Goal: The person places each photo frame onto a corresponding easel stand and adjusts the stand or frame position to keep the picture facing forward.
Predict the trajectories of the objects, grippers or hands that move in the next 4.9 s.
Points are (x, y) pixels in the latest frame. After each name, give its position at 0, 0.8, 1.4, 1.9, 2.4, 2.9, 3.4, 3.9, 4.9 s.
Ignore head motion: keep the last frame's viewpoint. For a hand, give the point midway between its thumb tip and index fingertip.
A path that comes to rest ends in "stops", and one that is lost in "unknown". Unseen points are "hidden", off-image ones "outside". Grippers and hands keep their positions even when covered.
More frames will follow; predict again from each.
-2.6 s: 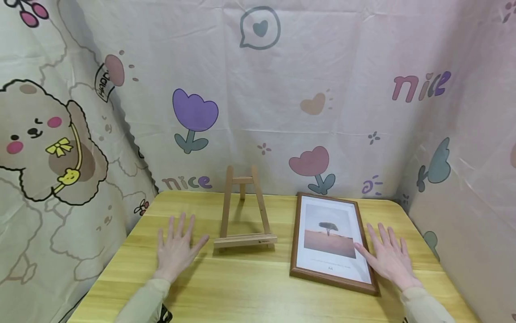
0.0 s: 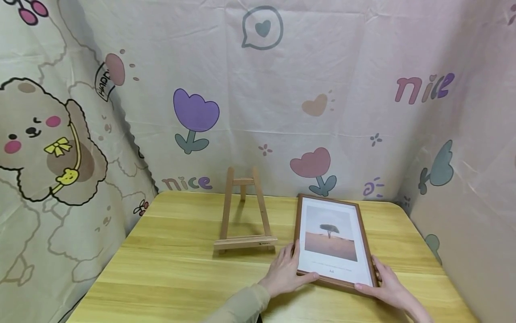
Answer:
wooden photo frame with tree picture: (332, 241) (332, 242) (332, 241) (332, 241) (332, 239) (332, 237) (334, 233) (335, 228) (334, 209)
left hand: (303, 259) (301, 261) (300, 261) (300, 262) (300, 262) (299, 262) (300, 260) (301, 255) (297, 238)
right hand: (363, 272) (363, 273) (362, 274) (362, 274) (361, 275) (361, 273) (363, 271) (366, 268) (367, 250)

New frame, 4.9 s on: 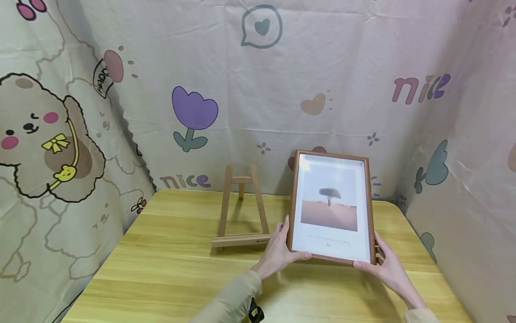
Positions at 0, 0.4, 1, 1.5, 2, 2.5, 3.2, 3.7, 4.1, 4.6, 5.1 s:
wooden photo frame with tree picture: (331, 207) (326, 196) (308, 184) (293, 178) (279, 175) (265, 174) (249, 175) (243, 176) (241, 177) (241, 181) (240, 183)
left hand: (295, 236) (289, 229) (272, 220) (257, 218) (244, 216) (231, 215) (215, 217) (209, 217) (207, 219) stops
right hand: (363, 248) (357, 237) (340, 223) (324, 216) (309, 212) (295, 211) (279, 210) (273, 211) (271, 213) stops

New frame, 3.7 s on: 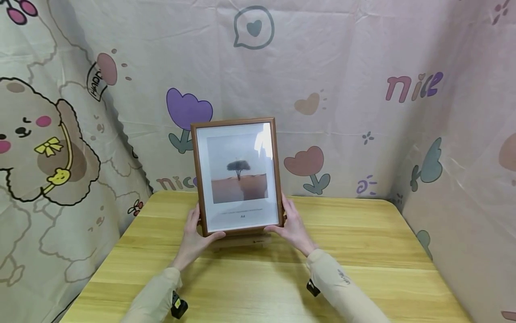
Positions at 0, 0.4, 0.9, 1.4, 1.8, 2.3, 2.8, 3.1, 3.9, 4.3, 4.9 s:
left hand: (204, 218) (202, 220) (202, 221) (202, 223) (202, 223) (202, 225) (202, 228) stops
right hand: (268, 211) (266, 213) (265, 215) (264, 216) (264, 217) stops

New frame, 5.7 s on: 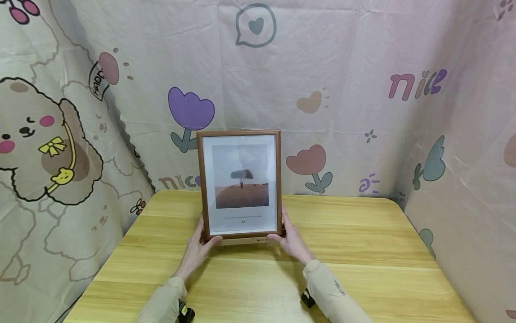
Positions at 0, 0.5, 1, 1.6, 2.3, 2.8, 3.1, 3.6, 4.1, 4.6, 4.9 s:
wooden photo frame with tree picture: (241, 184) (244, 184) (249, 183) (253, 183) (257, 183) (260, 183) (263, 182) (267, 183) (271, 183) (274, 183) (276, 183)
small wooden easel stand: (245, 241) (247, 241) (250, 241) (254, 240) (257, 240) (259, 240) (262, 240) (265, 240) (268, 240) (271, 240) (272, 240)
left hand: (204, 226) (208, 226) (212, 225) (216, 224) (220, 224) (222, 224) (225, 223) (228, 222) (232, 221) stops
right hand: (270, 220) (273, 220) (277, 221) (281, 221) (285, 221) (287, 221) (290, 221) (293, 222) (297, 223) (300, 223) (302, 224)

